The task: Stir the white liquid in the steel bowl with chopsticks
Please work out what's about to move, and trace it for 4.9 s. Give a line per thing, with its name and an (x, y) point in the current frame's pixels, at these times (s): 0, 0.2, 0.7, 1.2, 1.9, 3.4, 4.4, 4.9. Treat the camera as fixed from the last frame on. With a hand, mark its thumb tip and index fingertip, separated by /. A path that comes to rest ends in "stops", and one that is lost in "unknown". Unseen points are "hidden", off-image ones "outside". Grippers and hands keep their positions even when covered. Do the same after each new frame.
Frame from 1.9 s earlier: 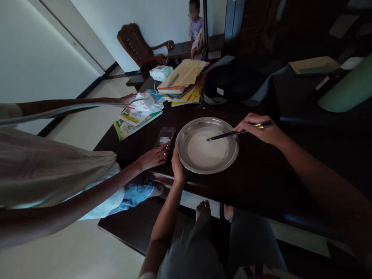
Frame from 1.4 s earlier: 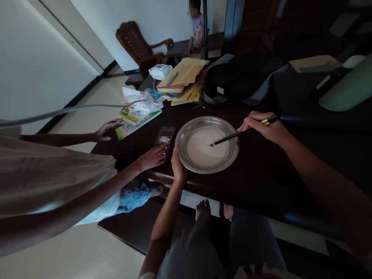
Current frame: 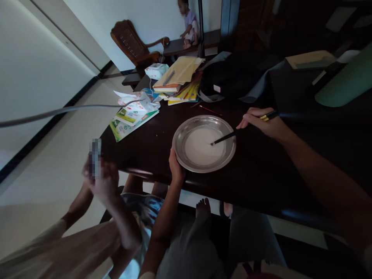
black chopsticks with gold bands: (244, 129) (230, 140) (231, 135) (233, 131) (233, 136) (241, 128) (237, 136) (234, 138)
right hand: (236, 120)/(239, 132) (229, 131)/(231, 139) (231, 130)/(231, 136) (231, 128)/(231, 134) (232, 128)/(233, 136) (235, 122)/(235, 132) (233, 127)/(235, 137) (232, 129)/(234, 139)

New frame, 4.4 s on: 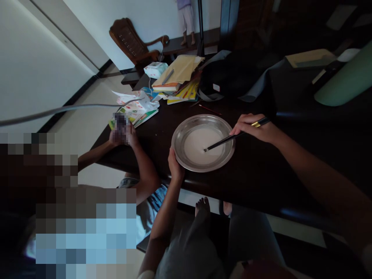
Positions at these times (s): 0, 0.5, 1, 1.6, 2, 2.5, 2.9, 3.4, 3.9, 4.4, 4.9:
black chopsticks with gold bands: (236, 135) (233, 137) (230, 135) (242, 129) (240, 128) (240, 131) (240, 130) (238, 134) (237, 136) (230, 136) (232, 132)

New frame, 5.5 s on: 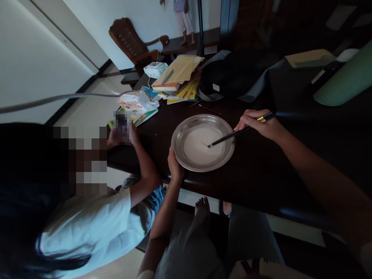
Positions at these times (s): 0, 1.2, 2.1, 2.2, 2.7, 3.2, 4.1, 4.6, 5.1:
black chopsticks with gold bands: (241, 131) (239, 129) (241, 128) (236, 135) (229, 137) (231, 132) (235, 129) (239, 128) (237, 133)
right hand: (234, 121)/(236, 132) (234, 120)/(236, 131) (234, 118)/(237, 130) (232, 123)/(235, 134) (229, 128)/(231, 136) (229, 129)/(229, 134) (231, 125)/(232, 132) (233, 121)/(235, 130) (232, 124)/(234, 134)

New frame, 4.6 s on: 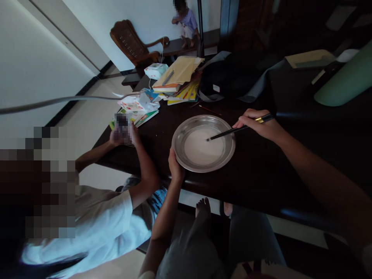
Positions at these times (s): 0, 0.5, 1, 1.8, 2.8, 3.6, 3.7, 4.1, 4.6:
black chopsticks with gold bands: (239, 129) (238, 133) (231, 137) (235, 138) (229, 135) (229, 135) (236, 132) (236, 131) (237, 134)
right hand: (234, 121)/(235, 131) (233, 125)/(234, 134) (230, 129)/(231, 137) (232, 126)/(235, 138) (228, 131)/(229, 138) (229, 130)/(230, 138) (232, 125)/(233, 135) stops

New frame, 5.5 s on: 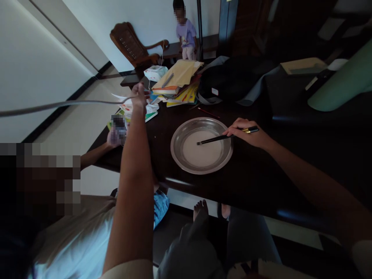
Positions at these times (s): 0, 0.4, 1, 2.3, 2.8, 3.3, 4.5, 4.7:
black chopsticks with gold bands: (228, 136) (229, 136) (227, 142) (229, 134) (238, 131) (241, 136) (243, 134) (228, 139)
long grey cable: (73, 103) hidden hidden (84, 99) stops
right hand: (226, 131)/(226, 139) (227, 131)/(227, 138) (226, 136)/(226, 142) (228, 129)/(229, 136) (232, 126)/(233, 134) (234, 127)/(236, 138) (235, 125)/(237, 136) (227, 137)/(227, 141)

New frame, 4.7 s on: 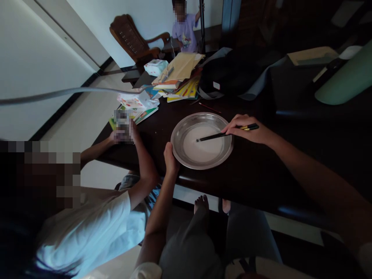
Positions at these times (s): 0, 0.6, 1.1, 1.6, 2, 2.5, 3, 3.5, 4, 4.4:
black chopsticks with gold bands: (227, 133) (245, 125) (237, 133) (230, 135) (230, 136) (233, 130) (242, 126) (242, 130) (234, 136) (233, 136)
right hand: (226, 131)/(227, 136) (238, 114)/(240, 127) (233, 122)/(236, 134) (229, 129)/(230, 136) (230, 129)/(231, 137) (231, 125)/(231, 133) (237, 118)/(237, 129) (235, 119)/(238, 132) (231, 126)/(234, 137) (230, 128)/(232, 137)

